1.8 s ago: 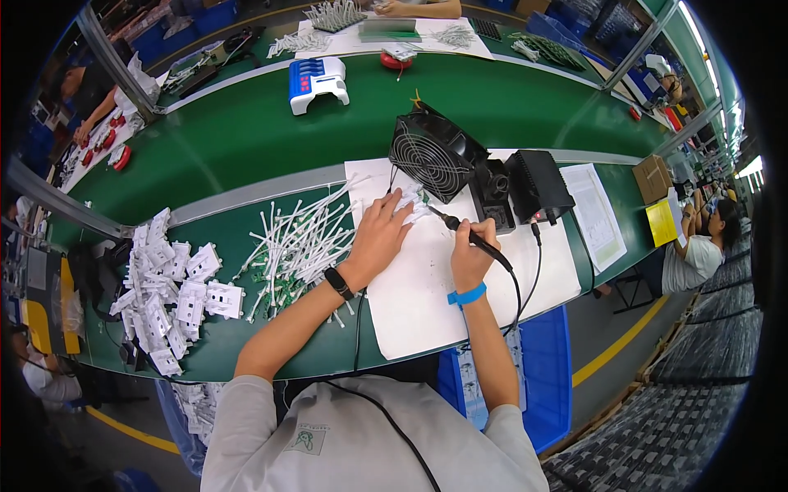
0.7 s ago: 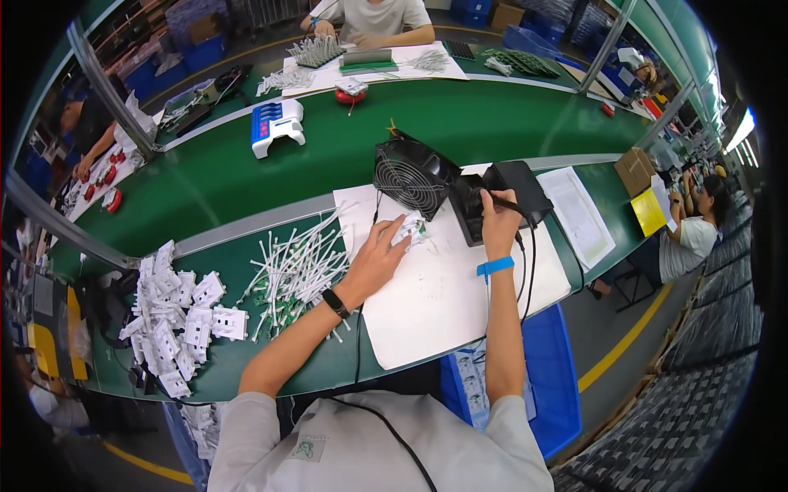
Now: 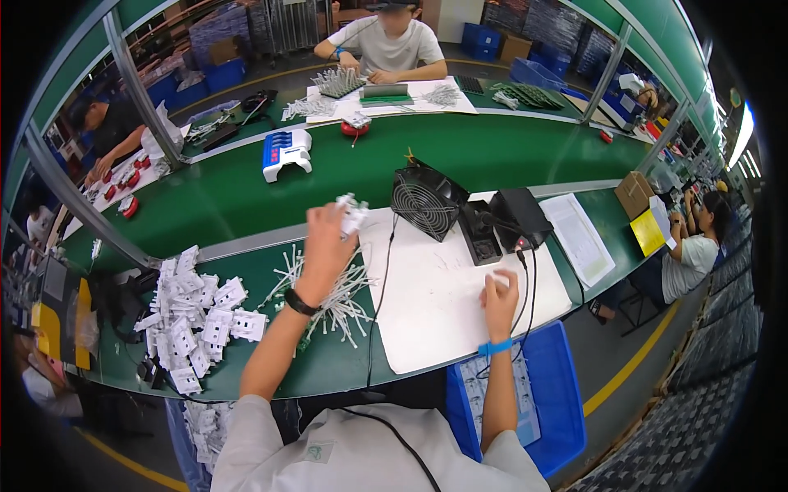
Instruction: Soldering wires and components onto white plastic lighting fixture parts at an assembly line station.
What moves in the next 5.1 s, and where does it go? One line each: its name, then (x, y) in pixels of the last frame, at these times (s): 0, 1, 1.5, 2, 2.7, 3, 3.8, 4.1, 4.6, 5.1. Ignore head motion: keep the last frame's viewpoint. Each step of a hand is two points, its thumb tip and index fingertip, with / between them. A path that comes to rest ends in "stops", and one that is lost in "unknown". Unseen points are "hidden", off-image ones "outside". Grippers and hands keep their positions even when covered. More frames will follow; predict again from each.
white plastic fixture part with wired board: (351, 214) (230, 203) stops
white plastic fixture part: (249, 325) (249, 325) (253, 319) (252, 308) (257, 283) (279, 291) (293, 287) (314, 255) (377, 265) (404, 262)
small green circuit board with white wire: hidden hidden (275, 296) (281, 261) (285, 275) (284, 270) (300, 266) (322, 249) (388, 255) (414, 256)
left hand: (353, 234)/(346, 207) (249, 320)/(237, 292) (243, 331)/(245, 306) (250, 321)/(241, 293) (261, 267)/(254, 245) (284, 274)/(283, 262) (293, 266)/(293, 247) (318, 245)/(317, 233) (385, 257)/(377, 241) (413, 258)/(409, 242)
right hand: (486, 276)/(493, 271) (331, 309)/(330, 303) (274, 299)/(269, 292) (266, 259)/(271, 255) (285, 267)/(290, 269) (289, 268)/(295, 267) (310, 273)/(309, 259) (334, 281)/(325, 262) (473, 250)/(484, 248) (504, 226)/(508, 225)

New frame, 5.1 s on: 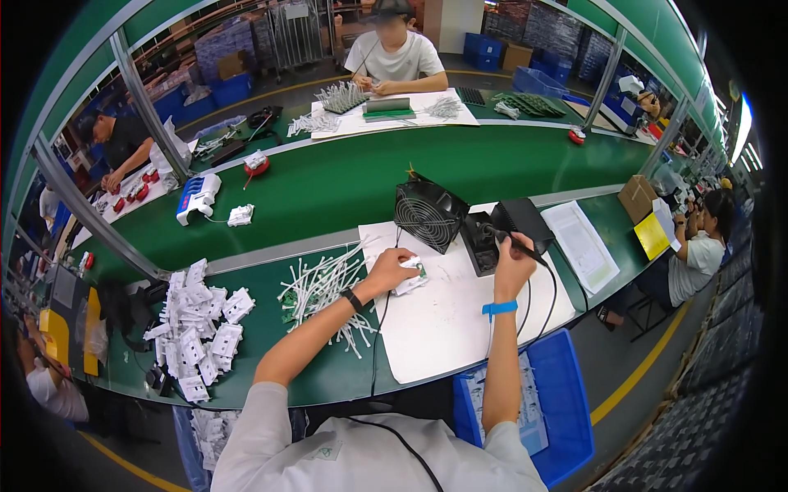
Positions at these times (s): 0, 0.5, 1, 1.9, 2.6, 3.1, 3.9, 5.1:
black soldering iron: (515, 244) (478, 265) (463, 262) (465, 258) (471, 266) (467, 267) (472, 266) (453, 264)
white plastic fixture part: (409, 276) (410, 256) stops
small green circuit board with white wire: (419, 269) (416, 252) (415, 255) (415, 256) (414, 256) (414, 257) (414, 256) (413, 246)
left hand: (417, 271)/(413, 255) (406, 270)/(408, 244) (399, 271)/(412, 251) (400, 271)/(413, 252) (400, 271)/(414, 252) (399, 271)/(414, 253) (400, 271)/(413, 253) (410, 271)/(410, 255)
right hand: (506, 238)/(511, 237) (469, 261)/(473, 261) (452, 256)/(455, 261) (457, 251)/(459, 259) (461, 257)/(465, 265) (454, 259)/(458, 265) (461, 257)/(464, 265) (445, 251)/(450, 262)

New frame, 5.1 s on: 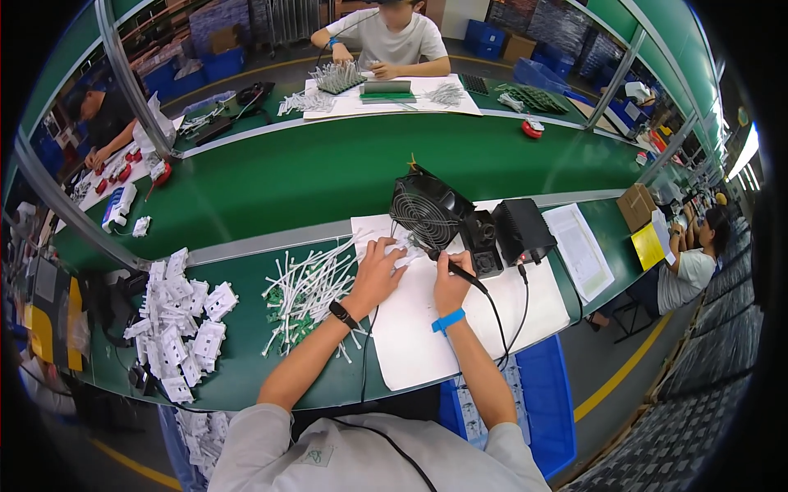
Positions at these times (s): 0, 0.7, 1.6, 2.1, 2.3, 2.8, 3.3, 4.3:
black soldering iron: (451, 266) (447, 267) (448, 265) (450, 266) (464, 270) (457, 268) (458, 270) (517, 254)
white plastic fixture part: (400, 251) hidden (382, 238) (380, 235) (381, 235) (384, 233) (383, 235) (356, 243)
small green circuit board with white wire: (408, 242) hidden (388, 229) (386, 227) (387, 226) (392, 226) (390, 228) (365, 239)
right hand: (441, 250)/(446, 261) (439, 251)/(444, 264) (441, 252)/(443, 264) (446, 251)/(447, 265) (458, 254)/(459, 266) (450, 256)/(453, 268) (451, 256)/(454, 268) (519, 243)/(518, 255)

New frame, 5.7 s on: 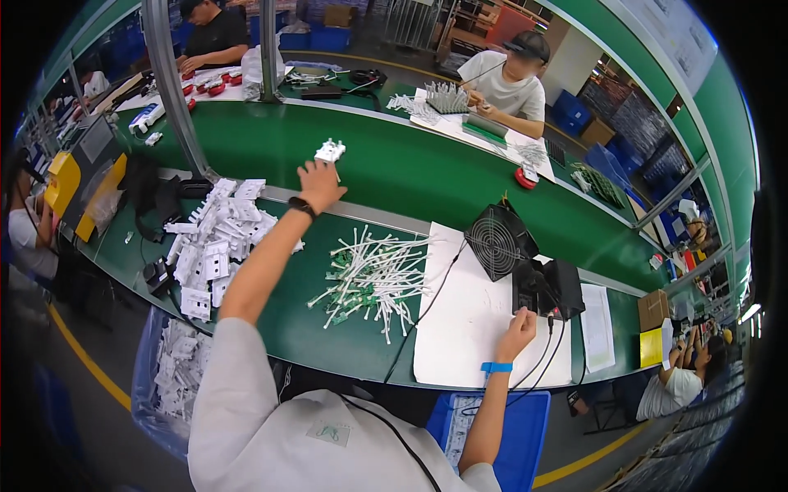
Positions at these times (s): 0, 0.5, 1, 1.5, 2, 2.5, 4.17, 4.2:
white plastic fixture part: (295, 245) (290, 239) (315, 225) (362, 241) (360, 244) (375, 269) (455, 275) (459, 277)
small green circuit board with white wire: hidden (334, 252) (358, 210) (380, 212) (393, 221) (393, 243) (458, 267) (461, 270)
left hand: (339, 192)/(324, 165) (288, 255)/(278, 229) (318, 242)/(310, 206) (354, 251)/(354, 179) (347, 209)/(375, 214) (362, 228)/(381, 242) (456, 271)/(451, 253) (459, 272)/(455, 255)
right hand: (522, 306)/(514, 313) (339, 259)/(338, 250) (355, 210)/(364, 208) (382, 212)/(383, 213) (399, 223)/(405, 220) (392, 246)/(397, 243) (500, 285)/(501, 292) (508, 286)/(510, 293)

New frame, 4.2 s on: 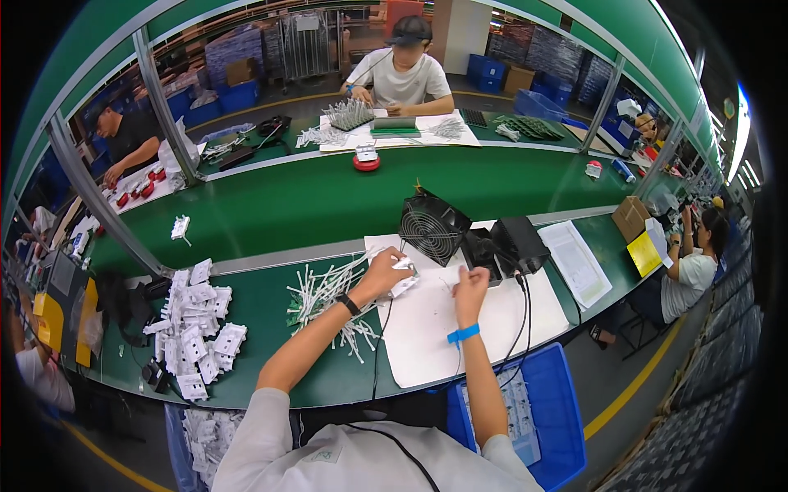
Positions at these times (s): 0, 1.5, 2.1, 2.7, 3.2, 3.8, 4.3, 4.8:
black soldering iron: (505, 255) (465, 283) stops
left hand: (409, 272)/(400, 257) (409, 290)/(412, 273) (409, 290)/(414, 272) (404, 289)/(413, 269) (401, 281)/(410, 264) (399, 281)/(409, 265) (400, 281)/(410, 264) (407, 284)/(409, 262)

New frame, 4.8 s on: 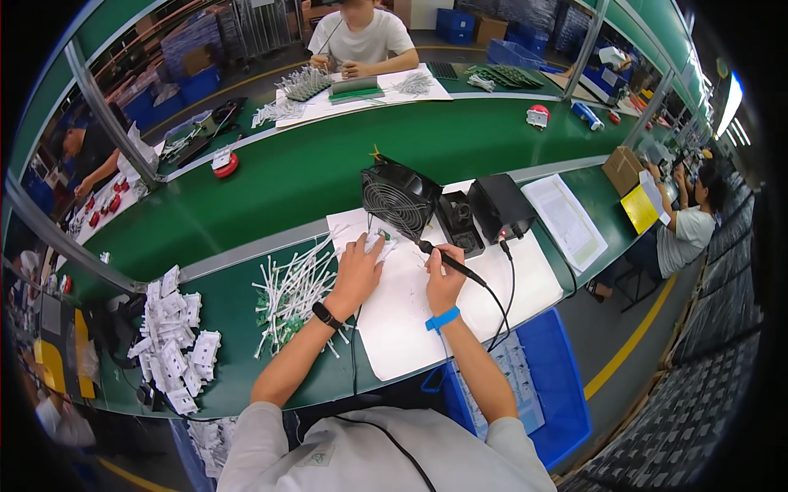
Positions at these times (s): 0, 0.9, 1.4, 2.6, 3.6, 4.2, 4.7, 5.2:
black soldering iron: (445, 258) (424, 252) (425, 251) (438, 254) (508, 238) (481, 213) stops
white plastic fixture part: (378, 245) (380, 247) (379, 247) (380, 247) (385, 235) (389, 241) (349, 229) (219, 188)
small green circuit board with white wire: (384, 236) (385, 236) (384, 236) (387, 238) (397, 228) (399, 231) (359, 222) (222, 180)
left hand: (379, 262)/(379, 238) (382, 264)/(376, 252) (382, 264)/(376, 251) (383, 264)/(376, 251) (384, 260)/(382, 245) (388, 265)/(386, 252) (350, 246)/(338, 221) (231, 221)/(204, 212)
right hand: (432, 250)/(437, 246) (415, 243)/(417, 249) (414, 241)/(418, 249) (431, 241)/(431, 251) (511, 227)/(507, 238) (470, 209)/(475, 209) (468, 264)/(476, 259) (468, 272)/(467, 273)

